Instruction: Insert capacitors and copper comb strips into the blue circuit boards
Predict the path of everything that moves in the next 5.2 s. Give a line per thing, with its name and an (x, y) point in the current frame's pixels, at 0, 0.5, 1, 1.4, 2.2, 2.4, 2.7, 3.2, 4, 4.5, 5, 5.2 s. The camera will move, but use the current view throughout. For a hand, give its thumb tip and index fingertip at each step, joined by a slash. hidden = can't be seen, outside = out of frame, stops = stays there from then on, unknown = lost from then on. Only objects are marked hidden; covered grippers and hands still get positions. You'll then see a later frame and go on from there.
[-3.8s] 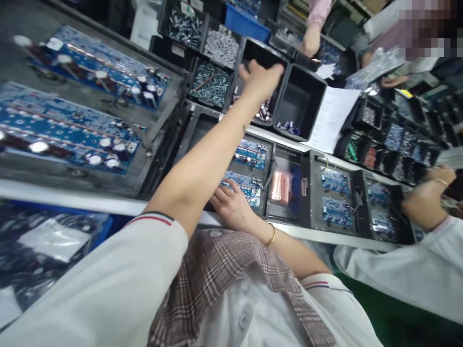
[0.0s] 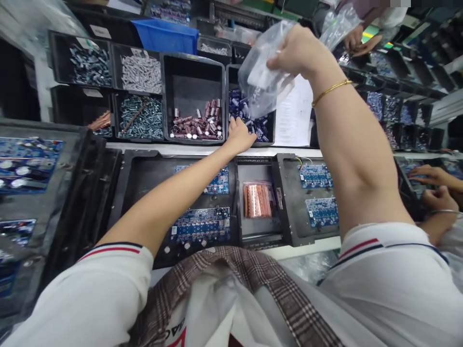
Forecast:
clear plastic capacitor bag: (266, 69) (295, 178) (319, 272) hidden hidden hidden hidden hidden hidden hidden hidden hidden
handful of dark blue capacitors: hidden hidden (252, 95) (244, 130) (200, 226) (202, 224) (206, 221) (208, 224) (207, 226) (205, 227) (206, 228) (209, 234)
left hand: (254, 138)/(240, 118) (264, 127)/(262, 115) (262, 90)/(261, 93) (249, 108)/(256, 114) (206, 208)/(217, 199) (207, 204)/(219, 199) (209, 195)/(220, 202) (213, 206)/(221, 204) (212, 200)/(217, 210) (211, 205)/(218, 207) (210, 198)/(214, 216) (216, 210)/(222, 219)

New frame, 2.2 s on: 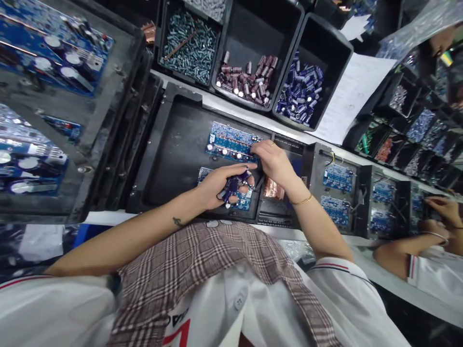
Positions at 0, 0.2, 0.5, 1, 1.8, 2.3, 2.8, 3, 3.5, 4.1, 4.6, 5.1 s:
handful of dark blue capacitors: (234, 186) (236, 185) (238, 184) (237, 187) (236, 189) (234, 189) (236, 190) (239, 197) (228, 204) (227, 209) (227, 211) (227, 222)
left hand: (248, 171)/(257, 166) (247, 167)/(257, 166) (248, 160)/(256, 170) (248, 172)/(255, 172) (247, 165)/(251, 176) (245, 170)/(251, 174) (246, 163)/(247, 181) (250, 176)/(255, 186) (242, 188)/(244, 193) (242, 184)/(235, 205) (243, 194)/(243, 203) (244, 199)/(244, 217)
right hand: (261, 154)/(249, 155) (261, 153)/(251, 156) (255, 157)/(245, 159) (257, 162)/(249, 161) (258, 166)/(253, 161) (264, 154)/(260, 156) (258, 165)/(257, 156) (262, 168)/(259, 166) (265, 163)/(264, 163) (263, 164)/(258, 165) (261, 165)/(255, 166) (251, 204)/(243, 198)

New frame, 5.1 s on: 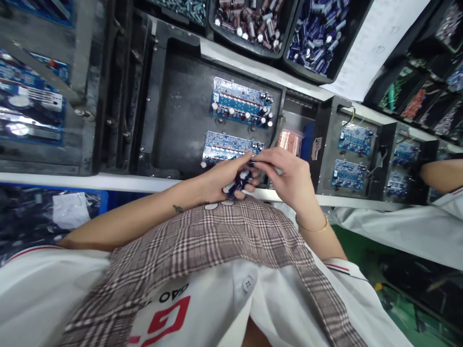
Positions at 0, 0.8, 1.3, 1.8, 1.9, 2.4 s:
handful of dark blue capacitors: (239, 181) (236, 197) (238, 198) (235, 202) (235, 203) (247, 196)
left hand: (255, 157)/(255, 175) (250, 176)/(256, 189) (254, 185)/(256, 191) (250, 183)/(256, 192) (249, 180)/(254, 193) (256, 189)/(263, 192)
right hand: (263, 160)/(254, 156) (260, 163)/(251, 163) (257, 175)/(255, 169) (256, 174)/(253, 167) (255, 177)/(250, 168) (268, 168)/(262, 164)

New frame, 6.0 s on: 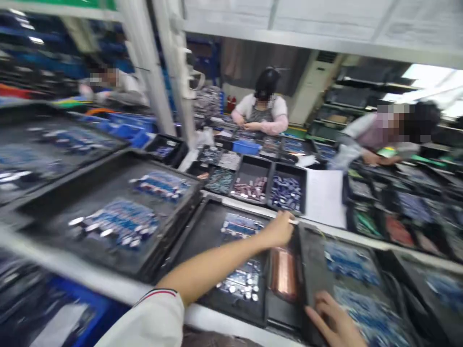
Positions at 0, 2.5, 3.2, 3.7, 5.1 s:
black tray with two blue circuit boards and wires: (351, 289) (225, 245) stops
handful of dark blue capacitors: hidden (285, 191) (275, 187) (231, 245) (235, 257)
left hand: (289, 226)/(293, 220) (292, 181)/(290, 183) (278, 183)/(283, 180) (239, 235)/(242, 235) (242, 244)/(249, 244)
right hand: (304, 309)/(316, 329) (283, 204)/(275, 200) (259, 233)/(259, 232) (255, 230)/(260, 233) (259, 237)/(255, 237)

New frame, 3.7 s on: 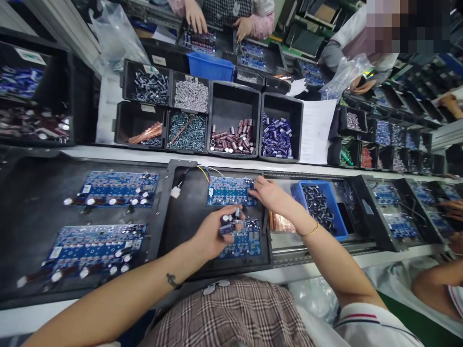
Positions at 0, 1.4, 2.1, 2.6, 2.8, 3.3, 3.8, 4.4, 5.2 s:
handful of dark blue capacitors: (230, 224) (237, 232) (237, 232) (241, 230) (240, 226) (245, 238) (233, 254) (233, 255) (238, 299)
left hand: (237, 210)/(240, 208) (242, 217)/(249, 212) (245, 210)/(249, 219) (250, 213)/(252, 216) (245, 211)/(251, 212) (250, 225)/(257, 227) (240, 239)/(249, 238) (236, 228)/(237, 250) (246, 263)/(255, 278)
right hand: (249, 191)/(254, 192) (257, 200)/(251, 199) (253, 214)/(245, 206) (262, 196)/(256, 195) (260, 198)/(252, 193) (264, 205)/(260, 201) (261, 201)/(262, 202) (259, 206)/(256, 207) (260, 244)/(253, 237)

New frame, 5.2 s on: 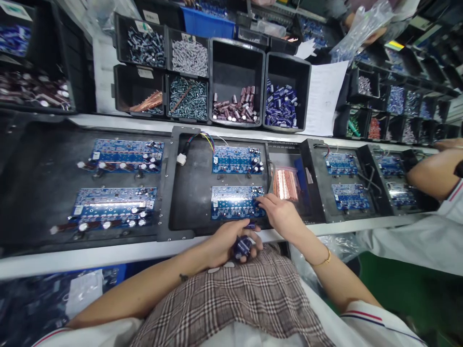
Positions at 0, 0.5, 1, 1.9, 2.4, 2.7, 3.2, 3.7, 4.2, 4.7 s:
handful of dark blue capacitors: (244, 247) (249, 248) (245, 247) (251, 246) (248, 229) (282, 134) hidden hidden hidden hidden
handful of brown capacitors: hidden hidden hidden hidden hidden hidden (244, 106) (230, 136) (205, 189) (211, 232)
dark blue capacitor: hidden hidden hidden hidden (263, 207) (292, 189) (272, 212) (265, 207) (263, 208) (259, 208)
left hand: (251, 219)/(259, 232) (262, 234)/(264, 238) (255, 227)/(263, 231) (262, 236)/(266, 240) (258, 217)/(260, 220) (289, 123)/(284, 129) (253, 112)/(249, 103) unknown
right hand: (263, 206)/(256, 200) (265, 216)/(260, 212) (264, 218)/(256, 211) (268, 208)/(261, 204) (265, 216)/(261, 208) (290, 197)/(291, 190) (273, 216)/(271, 210) (267, 219)/(262, 214) (241, 175)/(228, 166) (243, 167)/(238, 170)

